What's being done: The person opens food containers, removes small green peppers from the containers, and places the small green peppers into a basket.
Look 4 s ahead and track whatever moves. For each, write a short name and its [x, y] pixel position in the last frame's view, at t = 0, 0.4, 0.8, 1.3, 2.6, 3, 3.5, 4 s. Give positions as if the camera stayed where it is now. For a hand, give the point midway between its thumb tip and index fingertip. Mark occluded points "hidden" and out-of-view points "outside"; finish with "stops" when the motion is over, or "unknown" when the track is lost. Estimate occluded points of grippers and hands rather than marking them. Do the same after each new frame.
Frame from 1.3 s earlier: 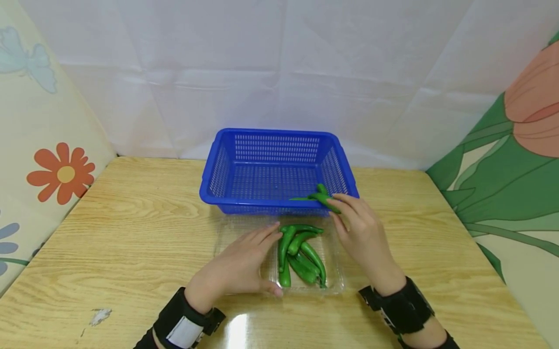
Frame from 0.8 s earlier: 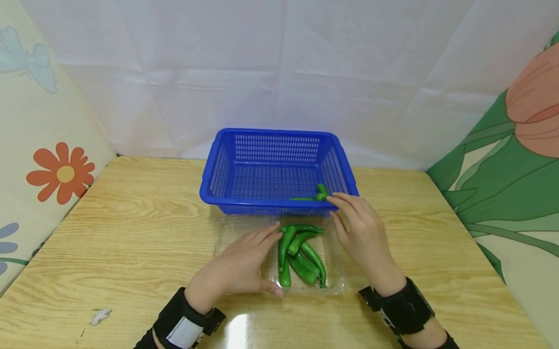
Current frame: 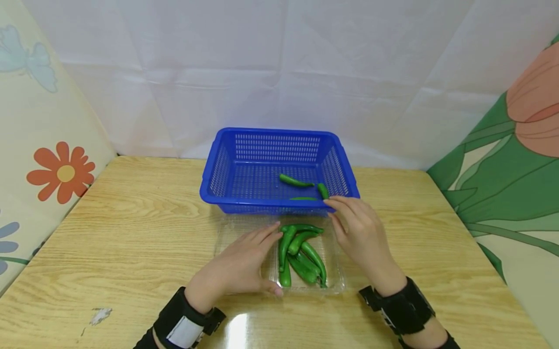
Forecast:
right hand: [339, 209] [336, 213] [333, 216] [331, 219] [319, 244] [318, 248] stops

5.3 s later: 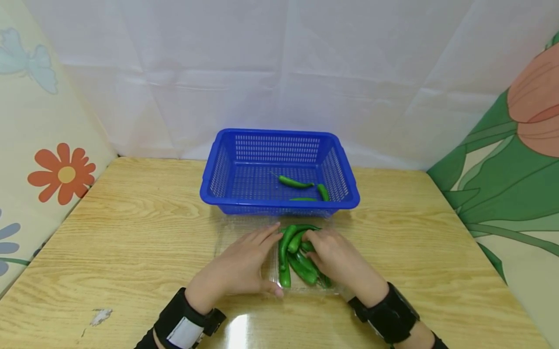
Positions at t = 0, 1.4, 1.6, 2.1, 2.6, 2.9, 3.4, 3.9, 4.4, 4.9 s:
small green pepper: [310, 251] [308, 237] [308, 236] [305, 232] [304, 229] [307, 226] [314, 220] [321, 216] [328, 213] [339, 204]
right hand: [316, 249] [317, 236] [317, 235] [314, 233] [316, 230] [319, 226] [326, 220] [332, 215] [340, 212] [354, 205]

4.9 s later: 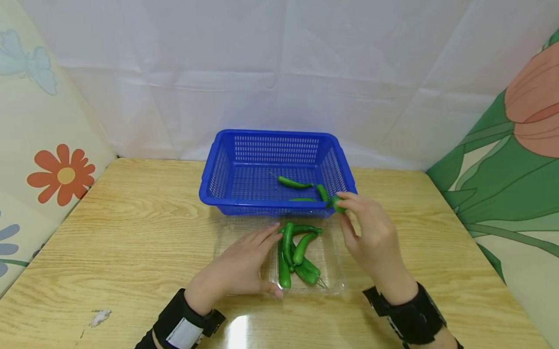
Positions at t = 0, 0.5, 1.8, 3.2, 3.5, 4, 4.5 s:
small green pepper: [337, 205] [340, 197] [341, 199] [330, 187] stops

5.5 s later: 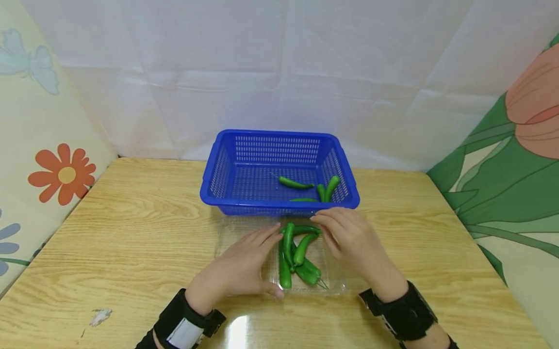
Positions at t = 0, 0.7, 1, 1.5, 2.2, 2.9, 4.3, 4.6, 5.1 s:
right hand: [328, 223] [319, 233] [317, 237] [318, 242] [314, 250] [311, 253] stops

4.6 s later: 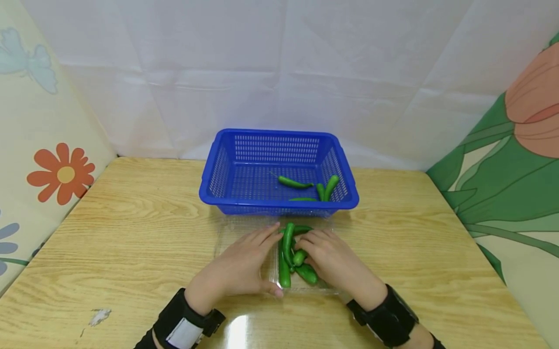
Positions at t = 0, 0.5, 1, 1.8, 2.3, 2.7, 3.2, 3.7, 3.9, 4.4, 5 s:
small green pepper: [300, 255] [300, 255] [301, 254] [297, 250] [296, 248] [294, 245] [292, 241] [299, 237] [302, 234] [306, 232] [313, 219]
right hand: [313, 256] [312, 255] [313, 254] [310, 248] [308, 246] [307, 244] [304, 241] [310, 235] [313, 233] [319, 232] [334, 226]

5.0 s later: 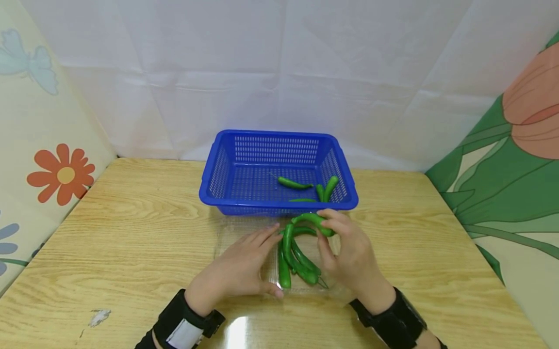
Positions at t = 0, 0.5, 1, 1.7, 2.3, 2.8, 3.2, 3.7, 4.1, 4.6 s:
small green pepper: [314, 219] [320, 212] [327, 202] [329, 194] [330, 196] [330, 199] [326, 197] [317, 195] stops
right hand: [334, 226] [341, 222] [349, 212] [351, 205] [348, 204] [346, 204] [346, 203] [346, 204] [343, 207] [334, 215]

